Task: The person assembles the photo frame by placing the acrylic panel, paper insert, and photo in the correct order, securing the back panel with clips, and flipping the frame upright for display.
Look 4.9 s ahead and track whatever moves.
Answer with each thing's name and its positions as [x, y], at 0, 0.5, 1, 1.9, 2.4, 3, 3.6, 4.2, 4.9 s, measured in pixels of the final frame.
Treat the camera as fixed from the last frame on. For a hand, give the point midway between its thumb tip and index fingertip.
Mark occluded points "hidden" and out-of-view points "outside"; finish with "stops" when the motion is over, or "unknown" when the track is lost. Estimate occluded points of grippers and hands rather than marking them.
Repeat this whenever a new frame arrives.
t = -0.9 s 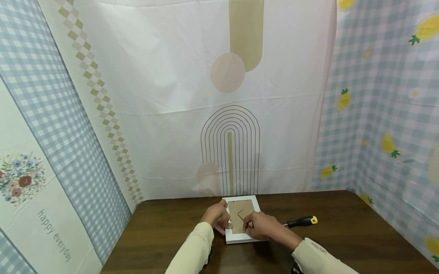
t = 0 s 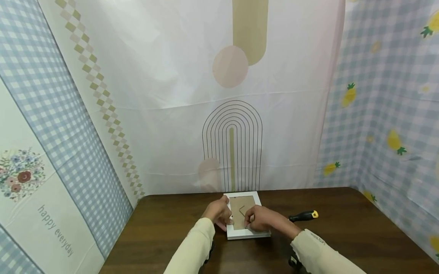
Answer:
right hand: [251, 227] [251, 228] [251, 227] [251, 226] [251, 226] [252, 226] [251, 225] [249, 211] [255, 196]

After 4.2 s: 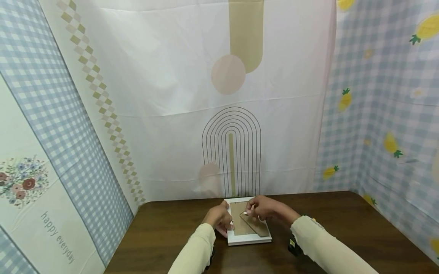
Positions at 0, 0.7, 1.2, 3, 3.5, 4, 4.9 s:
black and yellow screwdriver: [292, 218] [288, 221] [291, 227] [297, 233] [298, 234] [298, 233] [301, 241]
right hand: [249, 215] [254, 201] [263, 196] [286, 202] [286, 203] [285, 204] [275, 196]

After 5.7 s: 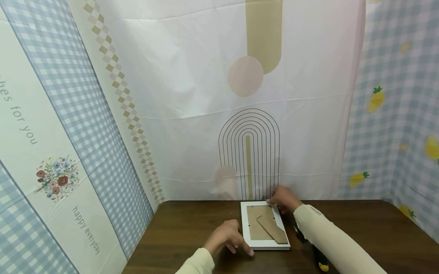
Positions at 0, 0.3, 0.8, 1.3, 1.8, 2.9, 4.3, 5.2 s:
white photo frame: [264, 225] [264, 225] [264, 225] [263, 224] [260, 224] [254, 222] [249, 218] [246, 216]
left hand: [248, 244] [248, 242] [249, 242] [249, 244] [244, 242] [237, 236] [234, 225] [234, 220]
right hand: [272, 200] [271, 202] [271, 204] [269, 204] [268, 204] [264, 204] [260, 204] [257, 202]

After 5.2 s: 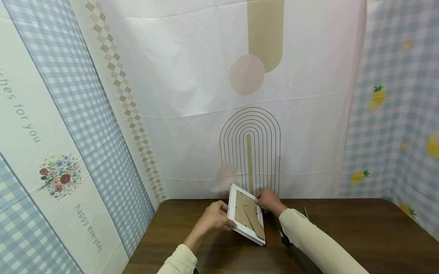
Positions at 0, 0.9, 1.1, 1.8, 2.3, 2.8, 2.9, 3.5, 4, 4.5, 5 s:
left hand: [234, 219] [236, 213] [237, 211] [240, 210] [241, 210] [246, 209] [247, 210] [250, 210] [254, 211] [258, 212] [262, 214]
right hand: [258, 201] [255, 202] [255, 200] [250, 201] [252, 192] [247, 174] [246, 173] [246, 177] [250, 178] [252, 178] [255, 179]

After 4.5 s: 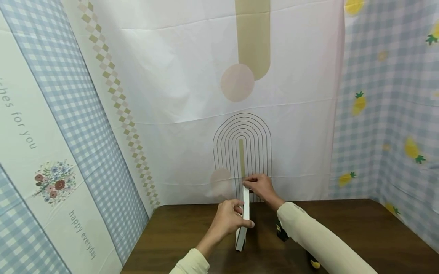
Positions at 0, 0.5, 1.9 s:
left hand: [251, 214] [254, 216] [269, 231]
right hand: [245, 181] [248, 183] [260, 197]

